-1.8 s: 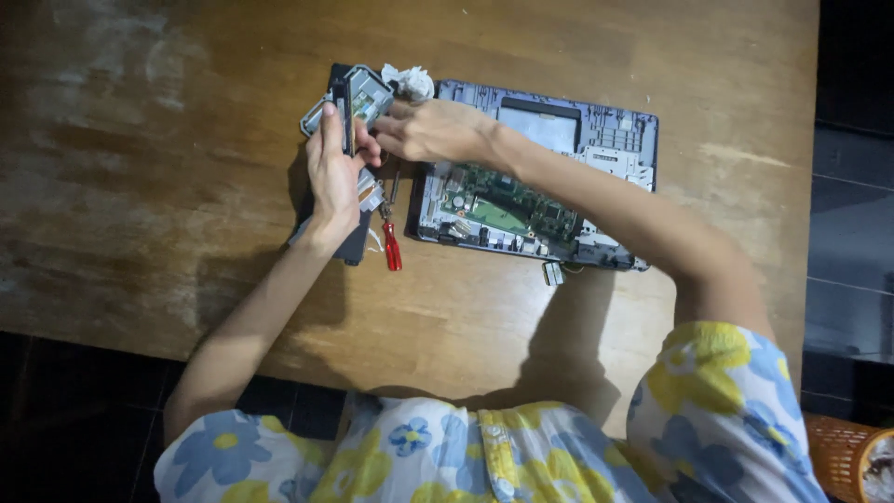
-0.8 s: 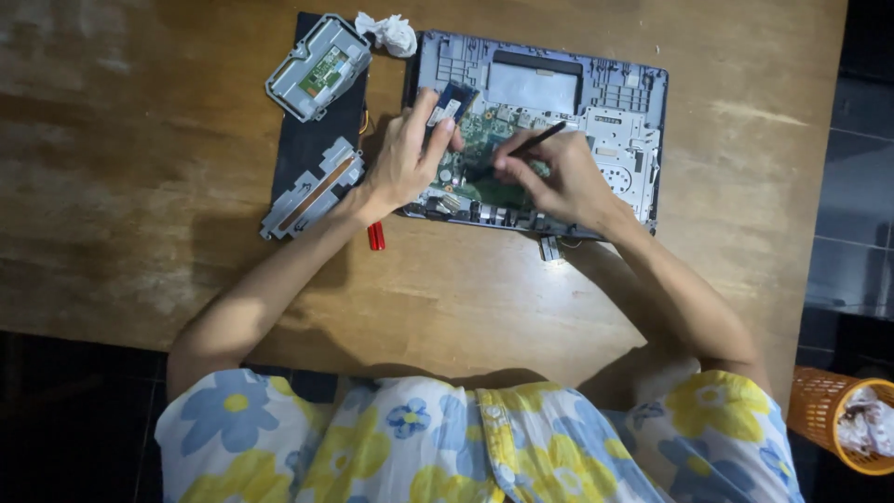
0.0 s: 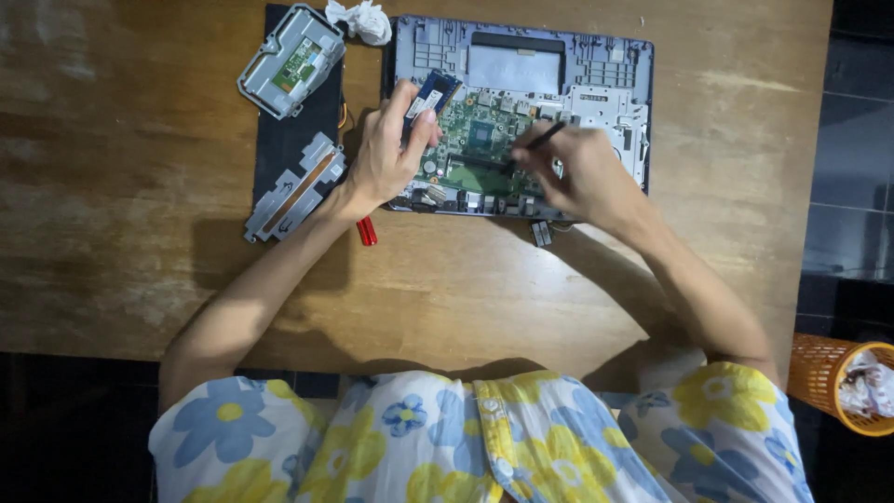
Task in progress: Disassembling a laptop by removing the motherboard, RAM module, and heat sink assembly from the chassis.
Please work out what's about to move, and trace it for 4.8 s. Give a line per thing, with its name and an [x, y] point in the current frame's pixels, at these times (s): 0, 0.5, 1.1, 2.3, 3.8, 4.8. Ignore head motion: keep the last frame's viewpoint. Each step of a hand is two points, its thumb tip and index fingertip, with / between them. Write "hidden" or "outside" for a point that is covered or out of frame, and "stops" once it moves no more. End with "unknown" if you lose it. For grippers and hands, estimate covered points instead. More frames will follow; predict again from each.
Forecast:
blue RAM module: [432, 99] [434, 100] [435, 99] [466, 112] [483, 123] [482, 135]
thin black brush: [536, 144] [500, 132] [529, 144] [546, 154] [566, 159] [607, 183]
left hand: [431, 114]/[428, 108] [432, 114]/[428, 110] [431, 113]/[427, 110] [451, 136]/[469, 115] [456, 152]/[474, 115] [490, 153]/[479, 146]
right hand: [525, 154]/[514, 156] [478, 146]/[478, 148] [509, 170]/[510, 177] [507, 130]/[491, 126] [512, 157]/[504, 163] [503, 191]/[538, 204]

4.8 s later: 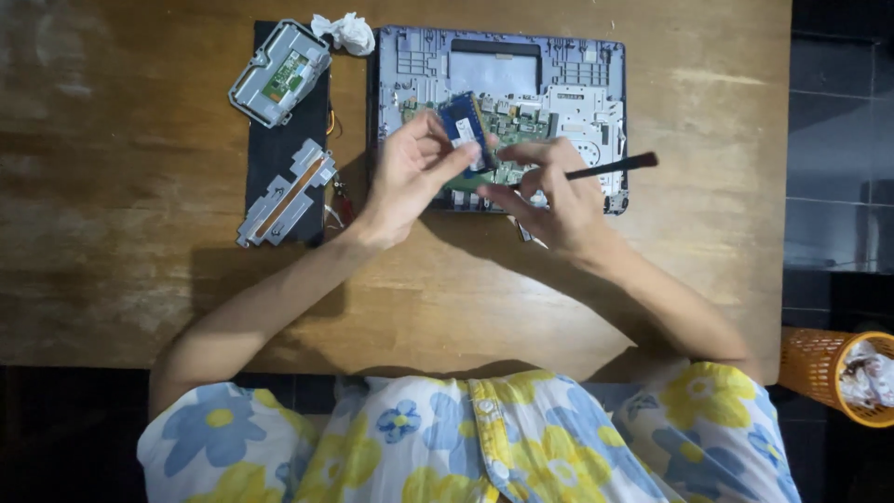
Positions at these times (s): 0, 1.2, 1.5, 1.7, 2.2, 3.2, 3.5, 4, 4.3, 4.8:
blue RAM module: [467, 133] [463, 211] [463, 184] [464, 175] stops
thin black brush: [587, 172] [528, 206] [533, 178] [524, 169] [512, 180] [509, 175] [507, 175] [508, 174] [511, 171] [535, 158]
left hand: [475, 150]/[464, 144] [457, 220]/[450, 203] [440, 179]/[441, 156] [438, 169]/[446, 151] [445, 188]/[448, 153] [443, 182]/[445, 156] stops
right hand: [489, 185]/[522, 196] [506, 223]/[501, 221] [497, 191]/[493, 186] [501, 187]/[494, 178] [503, 191]/[495, 181] [505, 189]/[498, 179] [503, 193]/[496, 179] [495, 192]/[491, 187] [491, 194]/[491, 191] [489, 194]/[497, 159]

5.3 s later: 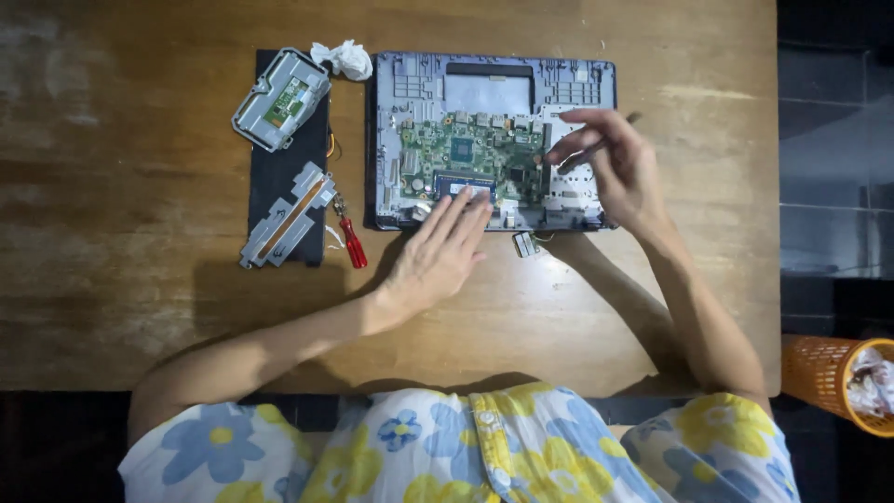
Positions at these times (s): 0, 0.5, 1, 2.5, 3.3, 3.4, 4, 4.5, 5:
thin black brush: [594, 148] [497, 119] [490, 93] [444, 91] [551, 117] [549, 120] [575, 123] [533, 145] hidden
left hand: [488, 252]/[490, 209] [507, 262]/[504, 210] [511, 264]/[508, 208] [494, 202]/[492, 205] [489, 196]/[493, 193] [489, 196]/[493, 193] [484, 220]/[502, 194] [385, 143]/[404, 118] [335, 187]/[280, 138]
right hand: [583, 143]/[558, 118] [470, 146]/[472, 148] [464, 122]/[458, 134] [421, 113]/[428, 113] [522, 136]/[526, 141] [519, 152]/[523, 158] [554, 145]/[556, 150] [509, 168]/[504, 165] [371, 136]/[354, 120]

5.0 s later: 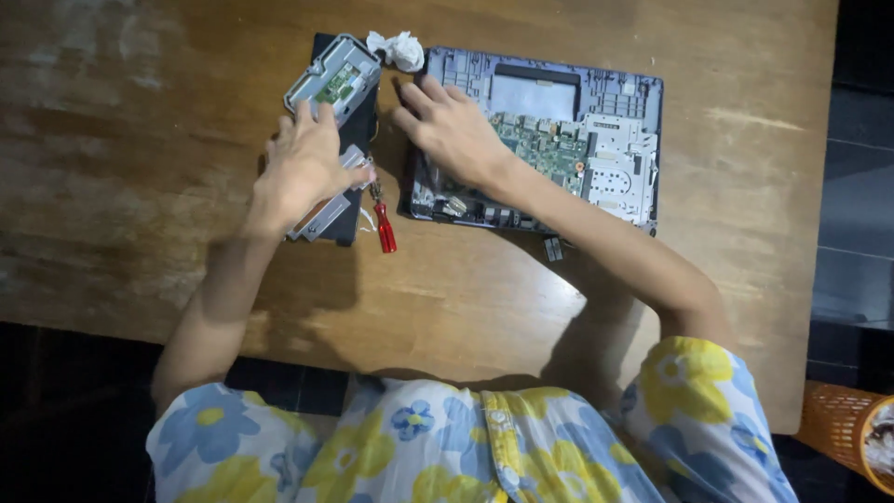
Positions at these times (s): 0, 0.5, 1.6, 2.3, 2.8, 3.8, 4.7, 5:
thin black brush: hidden hidden [609, 49] [479, 114] [396, 155] stops
silver heat sink with copper pipe: [327, 200] [332, 201] [453, 145] [355, 35] [347, 70] [516, 152] [504, 169] [510, 169]
crumpled white tissue: [398, 50] [398, 50] [398, 50] [398, 50] [444, 62] [571, 94] [514, 131] [519, 115]
left hand: [375, 174]/[329, 121] [366, 205]/[329, 163] [431, 87]/[462, 87] outside [307, 19]/[332, 9] [482, 82]/[520, 66] [479, 81]/[488, 86] [483, 92]/[491, 84]
right hand: [416, 128]/[402, 111] [395, 135]/[391, 120] [567, 65]/[557, 73] [440, 142]/[409, 122] [418, 67]/[395, 44] [579, 110]/[555, 70] [492, 135]/[491, 132] [507, 118]/[502, 105]

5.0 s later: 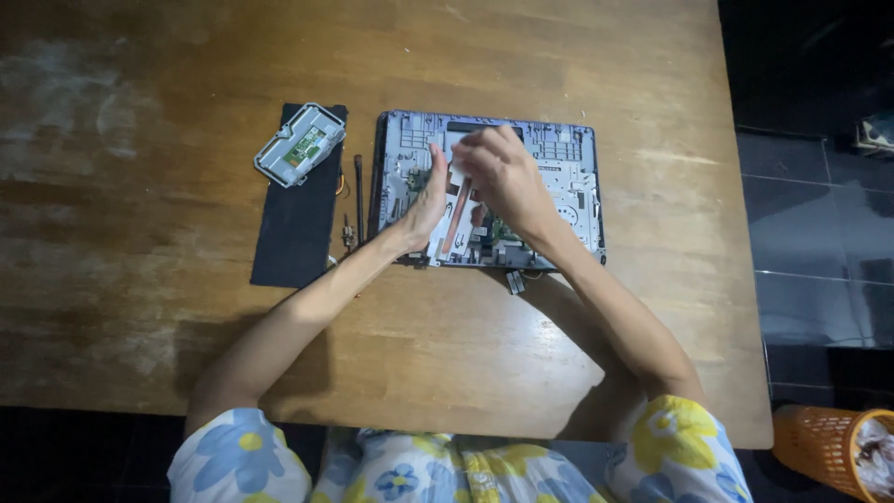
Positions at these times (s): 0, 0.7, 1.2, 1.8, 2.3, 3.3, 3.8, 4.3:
crumpled white tissue: [467, 159] [459, 168] [475, 166] [501, 139] [483, 162] hidden hidden hidden
left hand: [434, 142]/[444, 138] [432, 144]/[449, 139] [445, 142]/[460, 152] [434, 144]/[496, 200] [442, 145]/[456, 148] [468, 131]/[480, 154] [465, 131]/[482, 158] [450, 157]/[472, 165]
right hand: [459, 165]/[453, 154] [462, 176]/[456, 167] [479, 180]/[471, 177] [509, 147]/[497, 142] [492, 173]/[480, 172] [455, 221]/[449, 216] [460, 208]/[454, 202] [472, 209]/[468, 204]

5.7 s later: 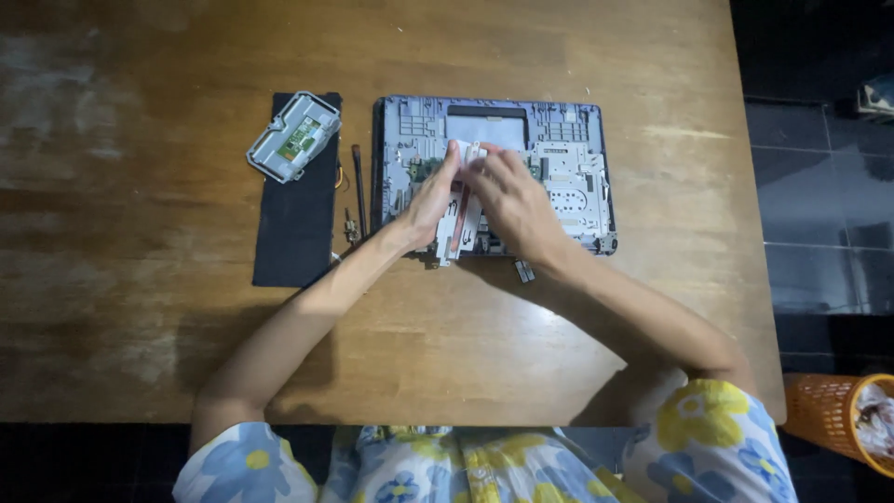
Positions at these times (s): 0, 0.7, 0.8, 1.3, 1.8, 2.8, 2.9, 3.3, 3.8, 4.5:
crumpled white tissue: [475, 156] [474, 147] hidden hidden hidden [452, 248] hidden hidden hidden [458, 241]
left hand: [454, 144]/[470, 145] [444, 136]/[461, 130] [442, 138]/[457, 134] [447, 140]/[461, 136] [457, 144]/[471, 148] [453, 137]/[504, 147] [450, 142]/[500, 153] stops
right hand: [476, 182]/[463, 178] [477, 156]/[470, 154] [468, 185]/[459, 186] [474, 196]/[466, 196] [483, 180]/[482, 174] [458, 263]/[448, 263] [466, 246]/[457, 246] [453, 259]/[452, 254] [474, 222]/[461, 221] [463, 266]/[457, 261]

